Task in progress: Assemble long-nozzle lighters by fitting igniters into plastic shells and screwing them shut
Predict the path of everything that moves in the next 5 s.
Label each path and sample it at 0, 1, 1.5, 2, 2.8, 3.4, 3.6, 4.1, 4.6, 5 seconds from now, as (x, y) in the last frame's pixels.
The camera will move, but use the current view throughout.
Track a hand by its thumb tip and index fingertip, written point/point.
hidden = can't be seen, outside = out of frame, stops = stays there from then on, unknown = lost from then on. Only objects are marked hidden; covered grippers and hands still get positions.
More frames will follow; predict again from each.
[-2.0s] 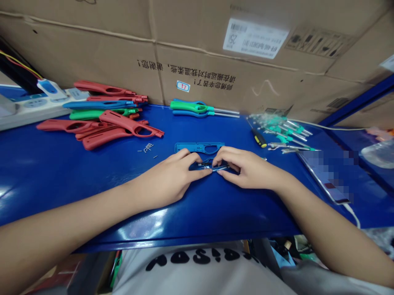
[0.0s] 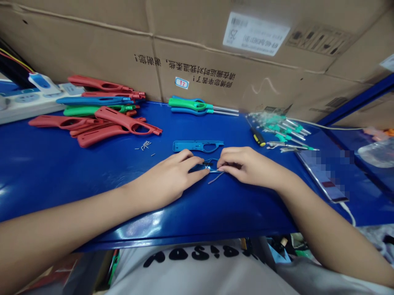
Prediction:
black and yellow screwdriver: (259, 137) (259, 137) (259, 137) (247, 132) (230, 113) stops
small green plastic trigger: hidden hidden hidden (253, 127) (232, 151) (218, 162) (210, 166) (206, 167) stops
left hand: (186, 176)/(209, 171) (190, 175)/(208, 171) (194, 176)/(205, 172) (194, 176)/(197, 172) (197, 175)/(204, 168) (200, 175)/(207, 165) (199, 174)/(205, 165) (199, 175)/(204, 167) (198, 175)/(201, 168) (198, 175)/(208, 163)
right hand: (220, 168)/(219, 173) (277, 132)/(276, 132) unknown

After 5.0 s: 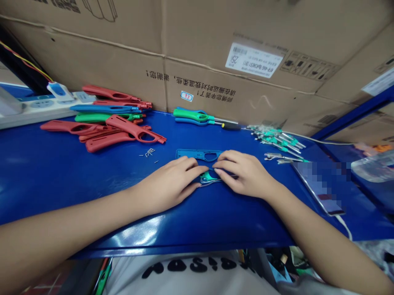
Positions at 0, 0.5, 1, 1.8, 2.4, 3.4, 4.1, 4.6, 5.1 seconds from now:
black and yellow screwdriver: (230, 125) (231, 126) (242, 142) (258, 149) stops
clear lighter fuel tank: hidden hidden hidden hidden hidden (213, 165) (205, 170) (200, 161) (200, 169)
left hand: (200, 183)/(210, 172) (196, 183)/(211, 176) (196, 183)/(209, 179) (195, 182)/(210, 177) (195, 181)/(202, 173) (204, 180)/(211, 160) (206, 176)/(214, 168) (204, 168)/(203, 159) (205, 175)/(202, 169)
right hand: (219, 171)/(214, 169) (237, 139)/(238, 125) (247, 144)/(238, 132) (259, 143)/(255, 140) (279, 141)/(282, 136) (217, 166)/(216, 162) (212, 173)/(210, 171) (212, 179)/(209, 179) (214, 170)/(215, 169)

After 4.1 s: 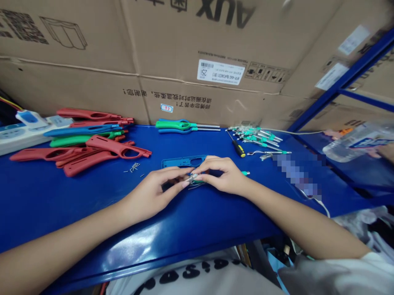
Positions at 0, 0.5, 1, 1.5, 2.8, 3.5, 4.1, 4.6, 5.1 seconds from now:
clear lighter fuel tank: (190, 176) (184, 169) (186, 176) (183, 175) (183, 178) stops
left hand: (190, 182)/(198, 173) (188, 174)/(188, 166) (190, 181)/(188, 175) (188, 178)/(189, 174) (188, 181)/(191, 177) (189, 181)/(193, 177) stops
right hand: (196, 178)/(194, 177) (198, 184)/(196, 184) (198, 175)/(201, 174) (197, 178)/(197, 178) (197, 178)/(198, 179) (197, 175)/(199, 178) (196, 178)/(199, 181) stops

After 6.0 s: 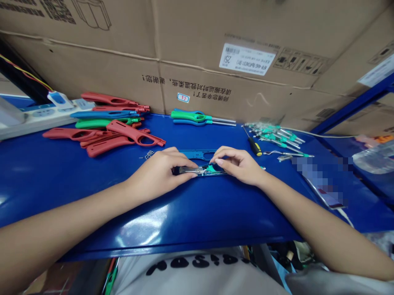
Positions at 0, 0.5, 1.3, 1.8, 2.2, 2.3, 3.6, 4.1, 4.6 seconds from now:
left hand: (197, 175)/(200, 171) (195, 174)/(198, 173) (195, 175)/(198, 175) (193, 176)/(196, 171) (195, 179)/(201, 172) (193, 178)/(204, 172) (189, 179)/(211, 175) (191, 178)/(208, 172) (191, 166)/(202, 152)
right hand: (216, 162)/(211, 164) (215, 163)/(211, 167) (213, 186)/(201, 180) (224, 160)/(210, 157) (224, 162)/(216, 160) (224, 173)/(219, 168) (220, 173)/(220, 175) (225, 159)/(214, 159) (223, 154)/(226, 152)

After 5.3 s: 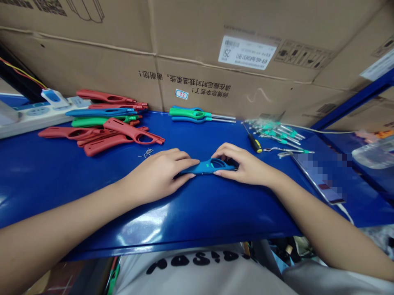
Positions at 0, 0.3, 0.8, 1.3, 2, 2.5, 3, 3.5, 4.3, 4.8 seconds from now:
blue lighter body with metal nozzle: (207, 170) (206, 171) (206, 170) (206, 167) (202, 168) (203, 172) (196, 153) (196, 166) (202, 169) (202, 168)
blue plastic half shell: (204, 166) (204, 167) (204, 168) (204, 165) (201, 167) (201, 171) (194, 152) (193, 165) (200, 168) (199, 167)
small green plastic trigger: (212, 166) (213, 165) (212, 165) hidden hidden hidden hidden (199, 167) (204, 167) (207, 167)
left hand: (193, 174)/(199, 164) (193, 175)/(199, 165) (190, 174)/(196, 167) (196, 170)/(197, 163) (200, 178)/(201, 170) (199, 179)/(196, 176) (185, 161)/(182, 158) (195, 174)/(181, 182) (195, 175)/(192, 172) (191, 172)/(190, 160)
right hand: (217, 173)/(211, 161) (216, 173)/(211, 163) (218, 175)/(210, 164) (215, 172)/(214, 168) (219, 171)/(212, 165) (212, 174)/(206, 169) (237, 147)/(234, 145) (218, 167)/(213, 166) (217, 169)/(218, 170) (236, 141)/(242, 143)

